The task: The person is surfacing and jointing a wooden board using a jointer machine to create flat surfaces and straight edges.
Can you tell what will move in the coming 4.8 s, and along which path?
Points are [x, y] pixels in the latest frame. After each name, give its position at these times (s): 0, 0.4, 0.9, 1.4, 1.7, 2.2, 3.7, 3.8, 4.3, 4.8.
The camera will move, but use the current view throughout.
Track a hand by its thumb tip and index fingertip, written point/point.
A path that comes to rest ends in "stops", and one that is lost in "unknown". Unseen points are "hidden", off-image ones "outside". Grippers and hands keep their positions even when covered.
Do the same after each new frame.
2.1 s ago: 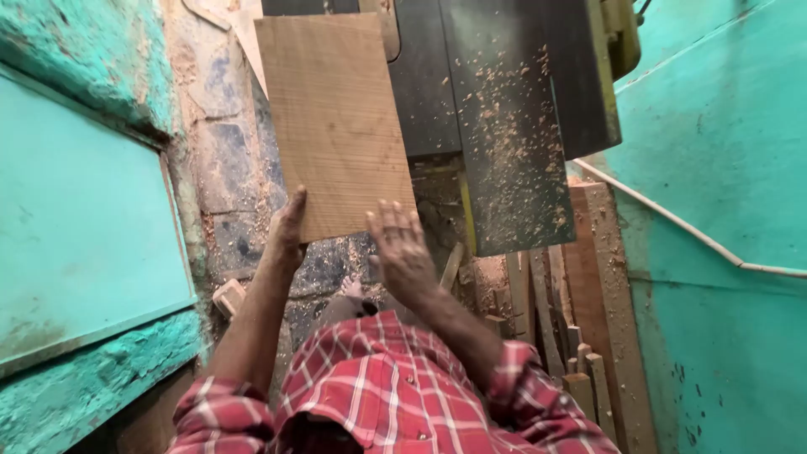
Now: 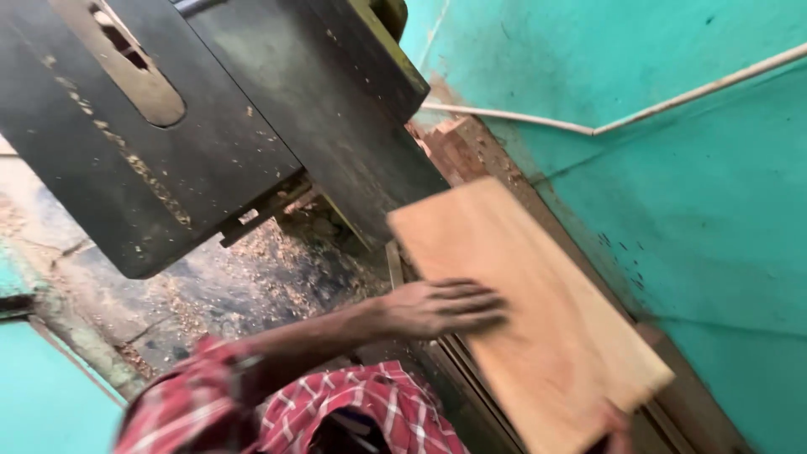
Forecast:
rectangular wooden board: [527, 315] [420, 176] [353, 122] [346, 105] [343, 103] [336, 99] [324, 82] [323, 81] [324, 79] [320, 74]
left hand: [454, 323]/[496, 309] [381, 210]/[372, 182] [357, 134]/[330, 103] [351, 115]/[323, 84] [349, 111]/[320, 80] [341, 101]/[313, 68] [329, 78]/[303, 45] [328, 78]/[302, 45] [327, 74]/[301, 42] [322, 68]/[299, 35]

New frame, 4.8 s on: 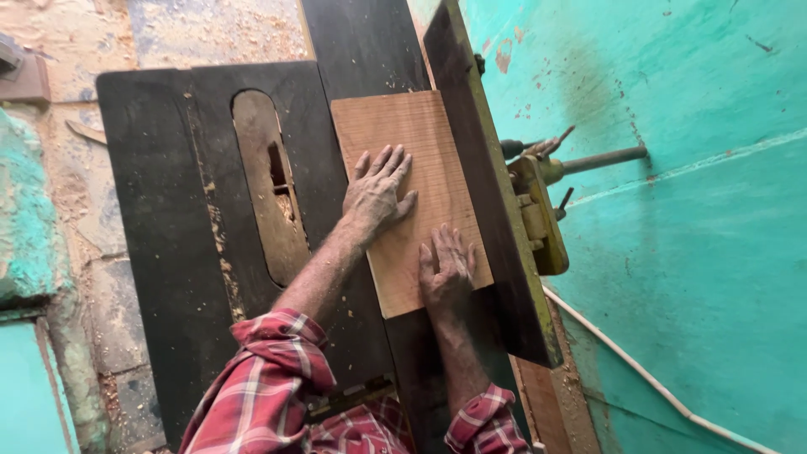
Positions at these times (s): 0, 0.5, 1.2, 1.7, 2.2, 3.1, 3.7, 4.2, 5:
rectangular wooden board: [411, 199] [411, 191] [403, 172] [405, 164] [402, 135] [400, 102] [394, 85] [379, 66] [341, 260]
left hand: [415, 194]/[406, 153] [415, 187]/[406, 146] [411, 170]/[401, 129] [411, 161]/[403, 119] [409, 138]/[400, 97] [409, 98]/[402, 57] [400, 79]/[392, 41] [358, 70]/[308, 51] [306, 342]/[289, 320]
right hand: [424, 248]/[435, 230] [422, 240]/[436, 221] [408, 223]/[432, 199] [407, 213]/[431, 191] [405, 189]/[430, 167] [404, 144]/[432, 125] [395, 125]/[425, 106] [377, 109]/[407, 84] [390, 362]/[377, 342]

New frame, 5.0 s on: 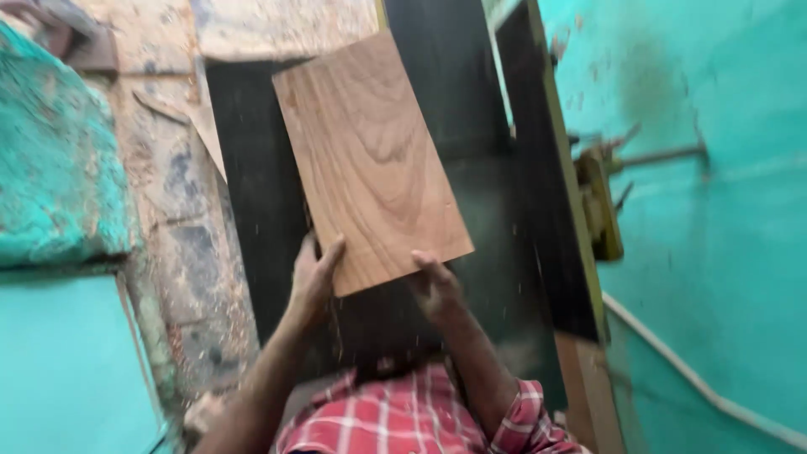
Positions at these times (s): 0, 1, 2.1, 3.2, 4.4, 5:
rectangular wooden board: [371, 161] [348, 276] [354, 265] [489, 374] [525, 228] [521, 221]
left hand: [341, 235]/[324, 222] [327, 372]/[329, 363] [353, 233]/[333, 189] [480, 350]/[464, 310] [522, 215]/[513, 174] [522, 208]/[510, 164]
right hand: [418, 255]/[405, 243] [402, 404]/[407, 388] [409, 371]/[411, 338] outside/[511, 424] [533, 287]/[543, 264] [540, 270]/[545, 256]

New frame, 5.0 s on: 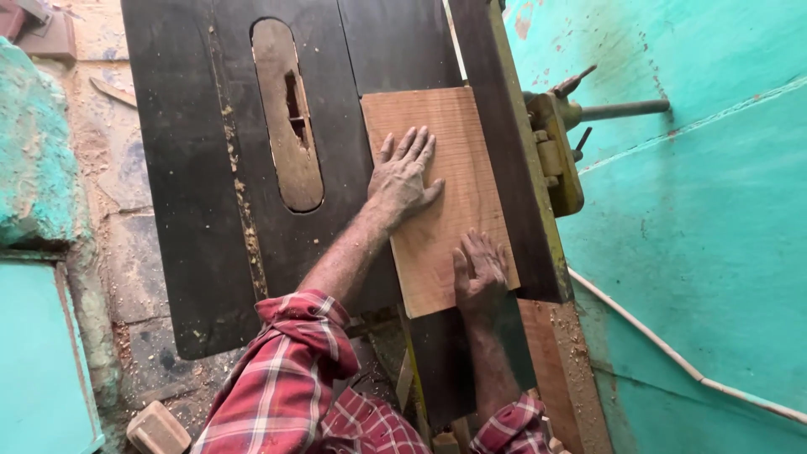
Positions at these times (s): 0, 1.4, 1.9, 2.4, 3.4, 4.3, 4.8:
rectangular wooden board: [439, 197] [442, 155] [440, 139] [437, 128] [439, 98] [437, 80] [433, 52]
left hand: [441, 183]/[429, 134] [448, 144]/[437, 92] [444, 127]/[435, 75] [443, 115]/[432, 65] [446, 87]/[437, 36] [445, 68]/[435, 16] [440, 41]/outside
right hand: [455, 250]/[464, 235] [470, 202]/[476, 195] [456, 188]/[477, 173] [455, 177]/[476, 161] [447, 151]/[476, 132] [447, 129]/[476, 112] [444, 98]/[475, 79]

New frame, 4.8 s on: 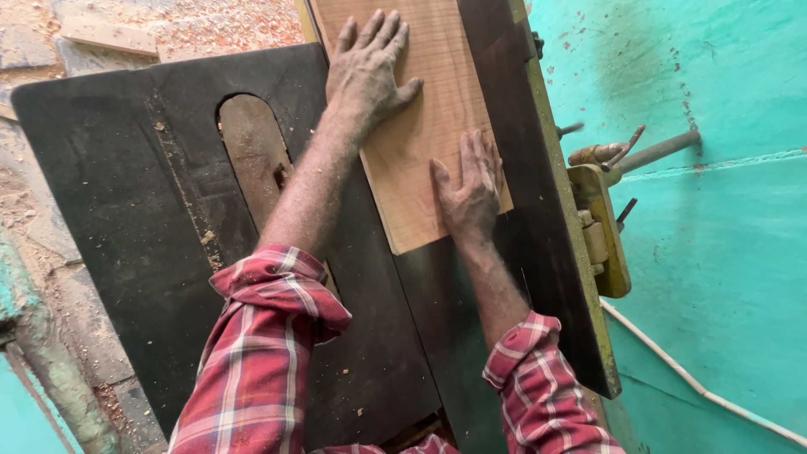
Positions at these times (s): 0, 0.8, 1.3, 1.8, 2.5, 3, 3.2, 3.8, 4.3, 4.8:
rectangular wooden board: [411, 103] [377, 44] [369, 29] outside [200, 103] [283, 395] [277, 413] outside outside [364, 439]
left hand: [418, 85]/[400, 20] [383, 16]/outside outside outside [210, 159]/[200, 141] outside/[277, 452] outside outside outside outside/[331, 433]
right hand: [432, 165]/[466, 134] [399, 99]/[436, 67] [387, 78]/[426, 46] [363, 51]/[396, 12] [279, 275]/[295, 210] outside outside outside outside outside/[437, 434]

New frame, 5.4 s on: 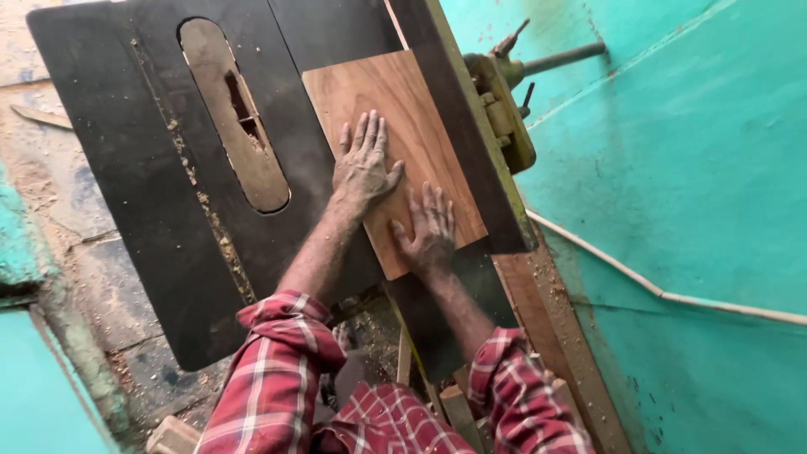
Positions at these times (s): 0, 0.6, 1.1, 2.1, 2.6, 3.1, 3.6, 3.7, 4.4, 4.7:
rectangular wooden board: [395, 161] [390, 98] [369, 38] [375, 13] [374, 8] [370, 2] outside outside outside outside
left hand: [400, 163]/[377, 117] [395, 105]/[374, 54] [371, 67]/[362, 22] [382, 31]/outside [379, 22]/outside [374, 15]/outside [371, 5]/outside [370, 5]/outside outside outside
right hand: [394, 222]/[415, 188] [383, 156]/[401, 130] [366, 102]/[380, 71] [374, 64]/[390, 37] [370, 55]/[387, 32] [362, 44]/[382, 21] [359, 34]/[378, 9] [359, 34]/[378, 9] [353, 29]/[371, 1] [341, 23]/outside

